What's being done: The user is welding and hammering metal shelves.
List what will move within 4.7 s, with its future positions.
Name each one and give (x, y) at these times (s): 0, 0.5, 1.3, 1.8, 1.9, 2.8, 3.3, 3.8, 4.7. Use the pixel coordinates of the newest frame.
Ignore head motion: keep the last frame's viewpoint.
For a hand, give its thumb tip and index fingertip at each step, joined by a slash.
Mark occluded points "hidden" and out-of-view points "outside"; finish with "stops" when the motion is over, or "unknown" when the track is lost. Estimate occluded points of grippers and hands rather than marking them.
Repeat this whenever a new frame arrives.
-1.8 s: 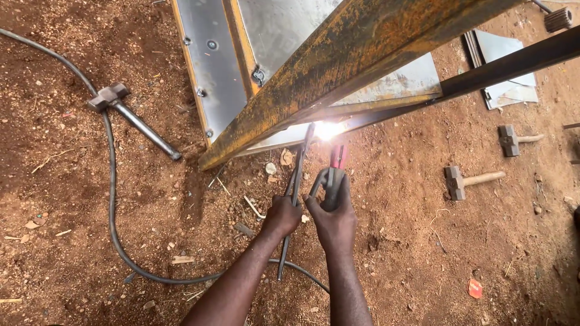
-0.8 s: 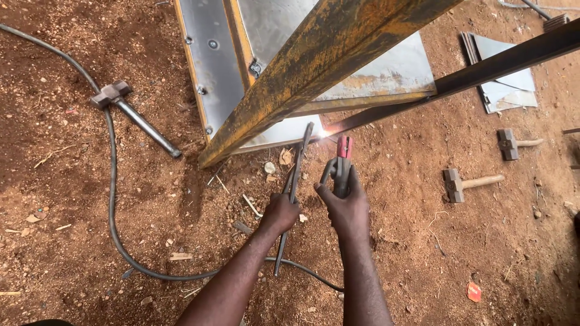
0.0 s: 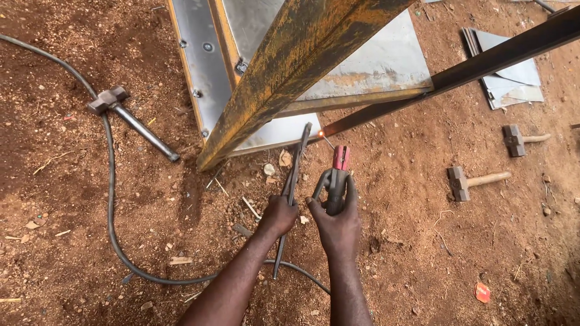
long metal tongs: (291, 190) (289, 192) (254, 199) (255, 201) (255, 202) (252, 201) (252, 196) (238, 201) (227, 206)
red and black electrode holder: (337, 179) (341, 184) (337, 190) (327, 186) (326, 187) (323, 172) (354, 175) (337, 173) (319, 168)
left hand: (295, 205)/(288, 208) (294, 208)/(290, 209) (252, 224)/(256, 221) (256, 224)/(260, 221) (257, 224)/(261, 222) (255, 221)/(259, 217) (255, 219)/(259, 214) (245, 227)/(247, 220) (235, 233)/(241, 223)
right hand: (308, 202)/(355, 179) (312, 206)/(356, 184) (315, 220)/(350, 183) (308, 219)/(340, 180) (307, 219)/(338, 177) (306, 204)/(335, 162) (340, 209)/(363, 169) (332, 209)/(348, 170) (315, 206)/(332, 162)

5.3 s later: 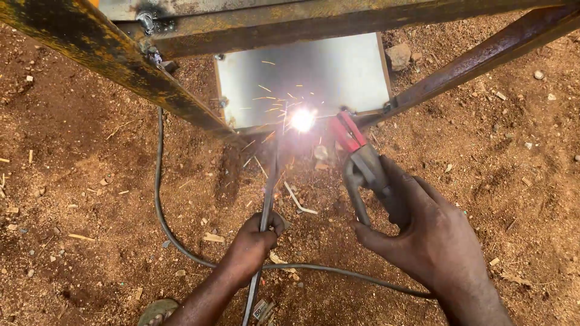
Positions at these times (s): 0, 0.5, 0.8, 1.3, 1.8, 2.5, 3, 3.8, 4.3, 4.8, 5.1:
long metal tongs: (266, 212) (264, 212) (265, 210) (264, 208) (260, 216) (250, 214) (249, 219) (252, 221) (255, 221) (298, 220) (324, 213)
red and black electrode holder: (370, 168) (364, 168) (374, 163) (377, 169) (336, 174) (331, 167) (327, 169) (315, 170) (424, 241) (491, 276) (446, 277)
left hand: (273, 241)/(277, 235) (270, 242)/(276, 232) (271, 242)/(277, 232) (270, 241)/(274, 233) (273, 251)/(274, 241) (260, 254)/(262, 247) (260, 257)/(263, 251) (262, 254)/(267, 251) (266, 251)/(267, 247) (276, 289)/(285, 281) (313, 246)/(311, 250)
right hand: (352, 229)/(389, 152) (349, 230)/(382, 155) (360, 224)/(398, 159) (363, 224)/(399, 160) (326, 236)/(358, 166) (322, 227)/(352, 159) (315, 226)/(344, 148) (306, 230)/(322, 143) (406, 287)/(440, 236) (463, 314)/(509, 276) (412, 303)/(453, 283)

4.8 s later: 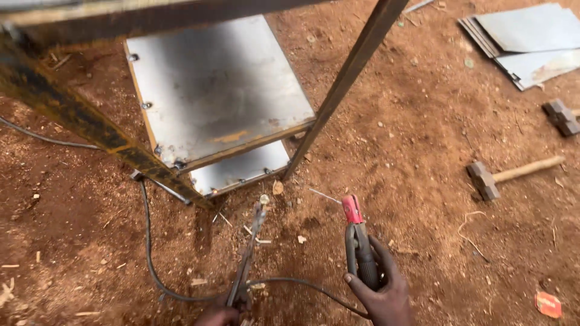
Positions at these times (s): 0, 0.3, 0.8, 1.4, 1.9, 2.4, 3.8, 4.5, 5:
long metal tongs: (246, 263) (256, 245) (218, 283) (221, 279) (232, 272) (244, 266) (298, 195) (296, 187) (293, 187)
red and black electrode holder: (359, 241) (341, 256) (342, 285) outside outside outside (351, 237) (343, 173) (345, 174)
left hand: outside/(246, 321) (251, 274)/(254, 280) (207, 307)/(215, 301) (188, 307)/(206, 298) unknown
right hand: (347, 274)/(374, 238) (321, 284)/(350, 260) (318, 310)/(352, 287) outside outside outside (309, 249)/(363, 240) (308, 198)/(357, 177) (312, 198)/(363, 175)

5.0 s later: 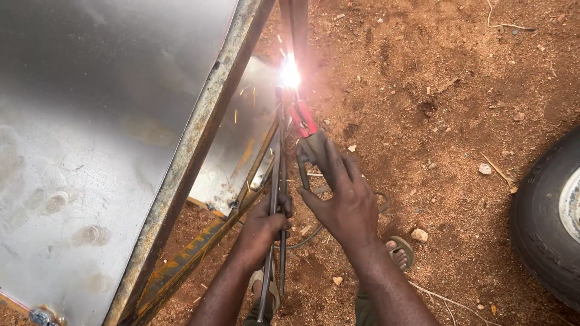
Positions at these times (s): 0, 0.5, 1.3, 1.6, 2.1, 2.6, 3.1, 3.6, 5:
long metal tongs: (277, 192) (277, 195) (272, 220) (274, 223) (275, 229) (269, 232) (263, 248) (264, 256) (253, 253)
red and black electrode holder: (314, 147) (307, 147) (307, 187) (297, 179) (289, 179) (321, 197) (279, 221) (268, 221) (254, 238)
left hand: (286, 224)/(288, 212) (284, 226)/(286, 213) (284, 266)/(284, 250) (287, 264)/(287, 249) (288, 266)/(287, 252) (284, 273)/(283, 256) (281, 287)/(283, 268) (281, 288)/(284, 268) (262, 272)/(274, 265)
right hand: (302, 193)/(333, 138) (298, 197)/(325, 139) (294, 234)/(324, 183) (293, 228)/(313, 171) (286, 236)/(306, 168) (299, 239)/(335, 190) (276, 272)/(299, 214) (273, 275)/(285, 213) (247, 287)/(272, 229)

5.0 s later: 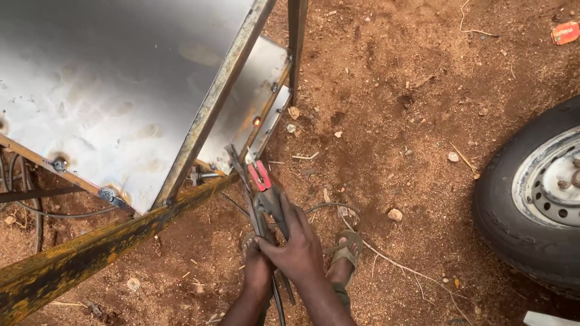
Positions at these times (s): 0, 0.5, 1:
long metal tongs: (256, 222) (259, 225) (263, 236)
left hand: (264, 239)/(275, 235) (269, 244)/(281, 241) (273, 248)/(279, 242)

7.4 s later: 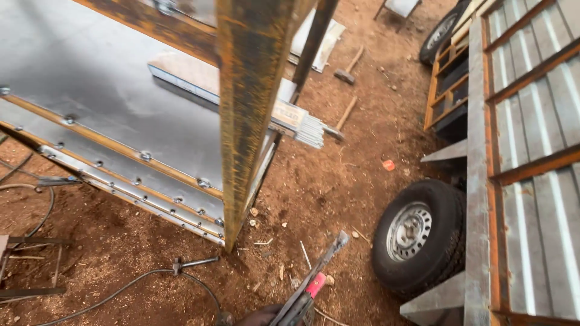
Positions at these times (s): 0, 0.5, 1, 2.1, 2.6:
long metal tongs: (306, 283) (295, 271) (294, 263) (300, 222) (284, 213)
red and black electrode holder: (304, 302) (293, 292) (300, 272) (386, 256) (378, 259)
left hand: (284, 325)/(297, 316) (275, 309)/(287, 292) (282, 317)/(290, 306) (309, 223)/(308, 212) (298, 217)/(295, 212)

